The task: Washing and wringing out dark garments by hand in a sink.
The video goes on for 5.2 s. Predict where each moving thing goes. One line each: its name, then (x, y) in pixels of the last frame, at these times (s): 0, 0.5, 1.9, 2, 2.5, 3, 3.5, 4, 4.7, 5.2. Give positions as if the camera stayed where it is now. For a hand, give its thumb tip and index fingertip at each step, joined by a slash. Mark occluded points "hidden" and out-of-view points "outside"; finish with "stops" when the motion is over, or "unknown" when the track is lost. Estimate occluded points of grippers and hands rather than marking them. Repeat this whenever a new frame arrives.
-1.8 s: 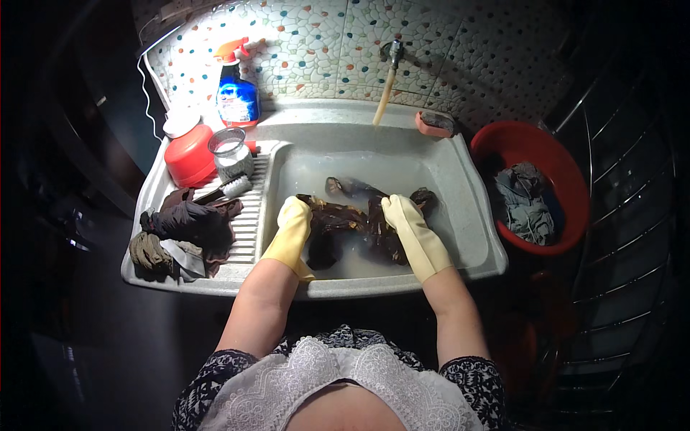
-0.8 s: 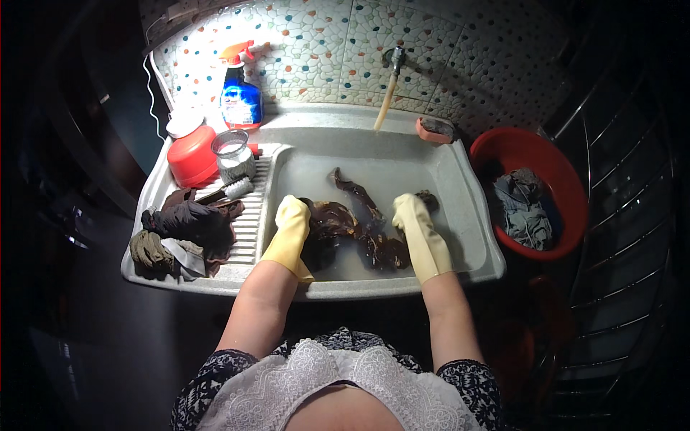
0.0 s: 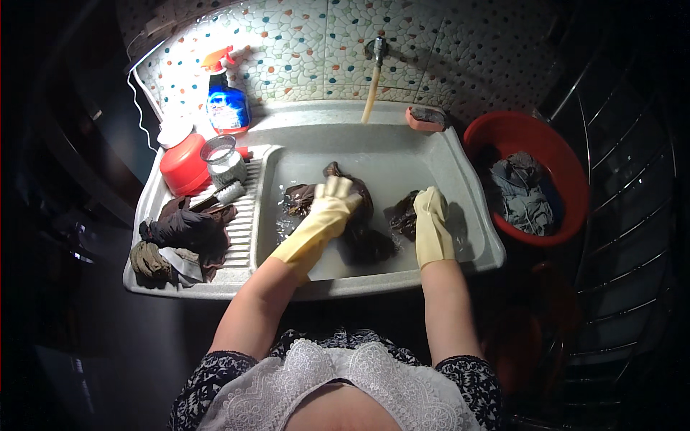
dark brown garment with yellow pattern: (406, 215) (408, 194) (368, 155) (384, 154) (383, 141) (381, 167) (362, 199) (355, 200) (345, 203) (365, 213)
dark brown garment with yellow pattern: (347, 219) (332, 220) (338, 259) (350, 257) (346, 251) stops
left hand: (344, 215)/(356, 196) (321, 221)/(306, 220) (360, 237)/(360, 235) (340, 231)/(341, 230) (340, 177)/(345, 182) (312, 138)/(319, 148) (345, 211)/(345, 184) (332, 221)/(324, 195) (329, 178)/(331, 192) (367, 186)/(368, 198)
right hand: (428, 196)/(430, 201) (435, 163)/(432, 169) (448, 85)/(445, 93) (422, 124)/(419, 133) (441, 166)/(439, 175) (447, 139)/(446, 147) (378, 235)/(370, 209) (374, 235)/(373, 208) (351, 196)/(376, 185) (356, 187)/(359, 186)

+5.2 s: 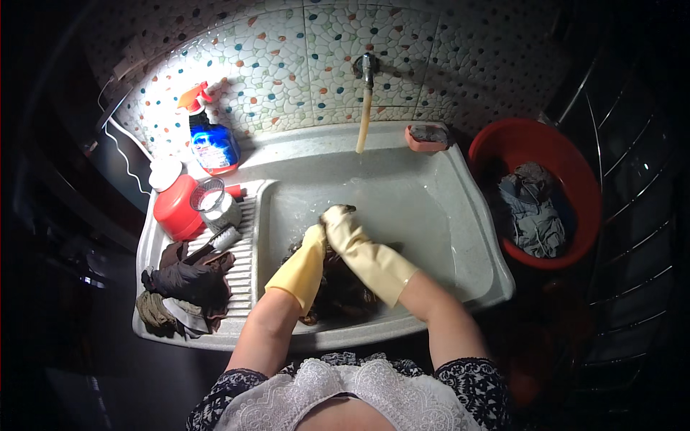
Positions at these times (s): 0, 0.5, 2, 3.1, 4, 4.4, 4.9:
dark brown garment with yellow pattern: (336, 242) (358, 225) (325, 229) (331, 252) (331, 246) (337, 246) (343, 202)
left hand: (332, 215)/(337, 225) (320, 198)/(310, 197) (310, 214)/(308, 223) (287, 269)/(269, 232) (307, 265)/(305, 238) (326, 270)/(298, 269) (333, 223)/(332, 217)
right hand: (321, 217)/(325, 215) (413, 184)/(415, 188) (351, 197)/(353, 196) (382, 224)/(399, 218) (342, 238)/(354, 225) (353, 227)/(357, 226) (357, 148)/(341, 158)

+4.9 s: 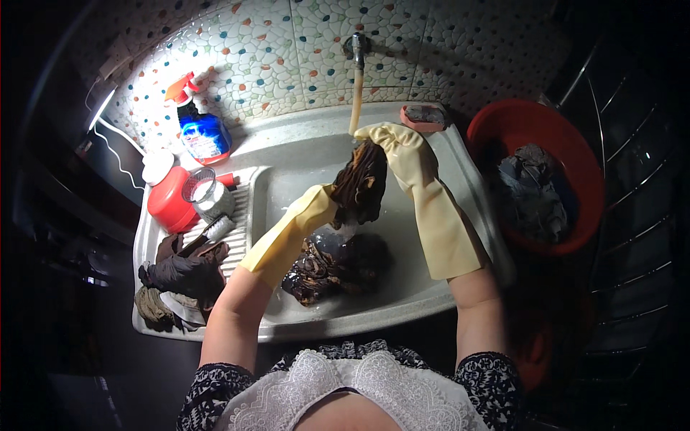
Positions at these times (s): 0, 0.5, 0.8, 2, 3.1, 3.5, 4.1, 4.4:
dark brown garment with yellow pattern: (361, 183) (376, 216) (383, 214) (390, 177) (330, 207) (330, 215) (340, 215) (334, 210)
left hand: (350, 204)/(350, 198) (303, 186)/(305, 188) (329, 204)/(330, 199) (378, 152)/(384, 125) (337, 179)/(327, 190) (336, 195)/(330, 190) (341, 177)/(353, 164) (336, 181)/(341, 181)
right hand: (378, 130)/(362, 139) (405, 182)/(406, 180) (402, 181)/(409, 170) (419, 152)/(403, 149) (320, 182)/(291, 185) (331, 219)/(310, 223) (334, 215)/(323, 222) (302, 221)/(300, 221)

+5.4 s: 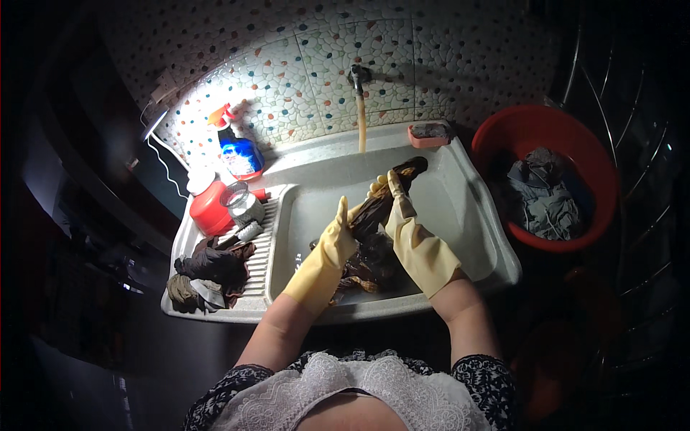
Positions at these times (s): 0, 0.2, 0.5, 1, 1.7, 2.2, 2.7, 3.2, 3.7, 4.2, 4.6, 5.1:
dark brown garment with yellow pattern: (379, 201) (379, 203) (352, 205) (352, 250) (369, 193) (385, 206) (343, 229) (348, 249) (344, 237) (336, 237) (326, 246) (328, 241)
left hand: (369, 226)/(374, 208) (341, 203)/(376, 201) (326, 202)/(350, 198) (330, 203)/(353, 199) (341, 188)/(342, 186) (357, 183)/(357, 182) (332, 193)/(335, 203) (344, 221)/(344, 232) (319, 212)/(326, 190) (317, 199)/(324, 199) (316, 217)/(320, 220) (322, 208)/(323, 217)
right hand: (389, 174)/(379, 181) (388, 173)/(377, 178) (346, 201)/(343, 189) (339, 248)/(321, 232) (363, 200)/(368, 174) (399, 188)/(405, 178) (337, 251)/(336, 230) (354, 268)/(361, 262) (347, 236)/(338, 252) (329, 256)/(329, 256) (333, 262)/(341, 257) (318, 241)/(324, 242)

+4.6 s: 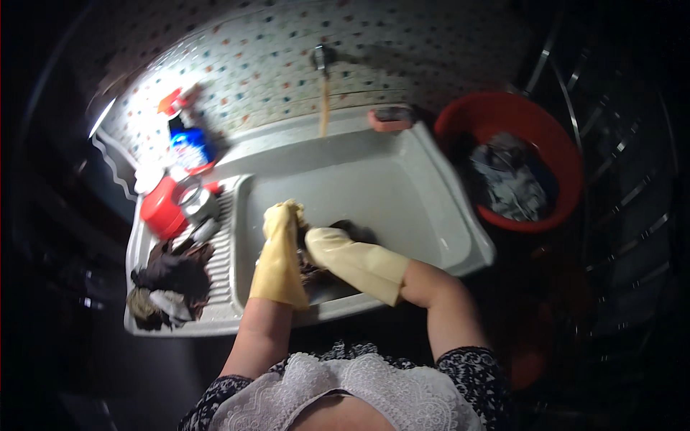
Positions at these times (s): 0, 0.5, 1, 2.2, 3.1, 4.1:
dark brown garment with yellow pattern: (303, 235) (307, 230) (424, 188) hidden hidden hidden
dark brown garment with yellow pattern: (329, 264) (329, 264) (329, 264) (329, 264) (325, 267) (319, 190)
left hand: (293, 204)/(297, 207) (300, 194)/(301, 203) (301, 192)/(309, 201) (291, 187)/(296, 196) (309, 222)/(311, 227) (326, 222)/(318, 208)
right hand: (310, 251)/(318, 245) (296, 230)/(301, 231) (414, 179)/(416, 187) (366, 215)/(365, 207) (361, 242)/(364, 247) (360, 100)/(350, 107)

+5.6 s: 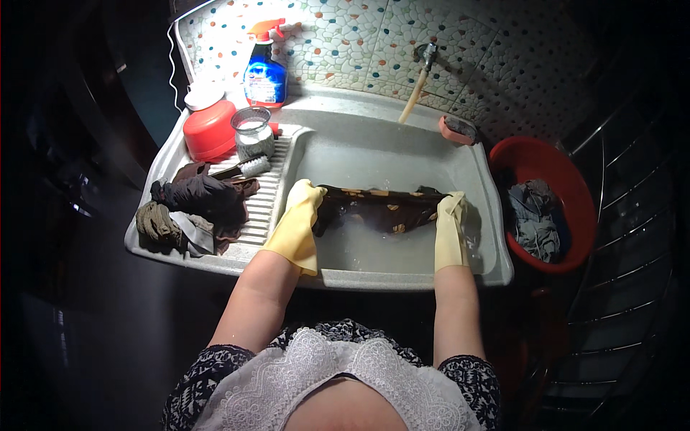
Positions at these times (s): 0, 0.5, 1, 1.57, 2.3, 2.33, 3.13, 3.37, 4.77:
dark brown garment with yellow pattern: (379, 209) (383, 210) (397, 204) (402, 200) (394, 205) (391, 204) (382, 197) (379, 197) (384, 204)
left hand: (325, 190)/(316, 192) (330, 214)/(322, 210) (345, 204)/(340, 200) (348, 174)/(349, 168) (358, 159)/(364, 165) (351, 161)/(356, 168) (338, 175)/(342, 182) (331, 164)/(340, 167) (351, 184)/(357, 180)
right hand: (445, 195)/(446, 199) (399, 226)/(409, 212) (452, 176)/(451, 175) (477, 182)/(473, 176) (390, 169)/(384, 183) (391, 167)/(384, 181) (430, 166)/(421, 175) (413, 182)/(414, 184) (336, 208)/(349, 191)

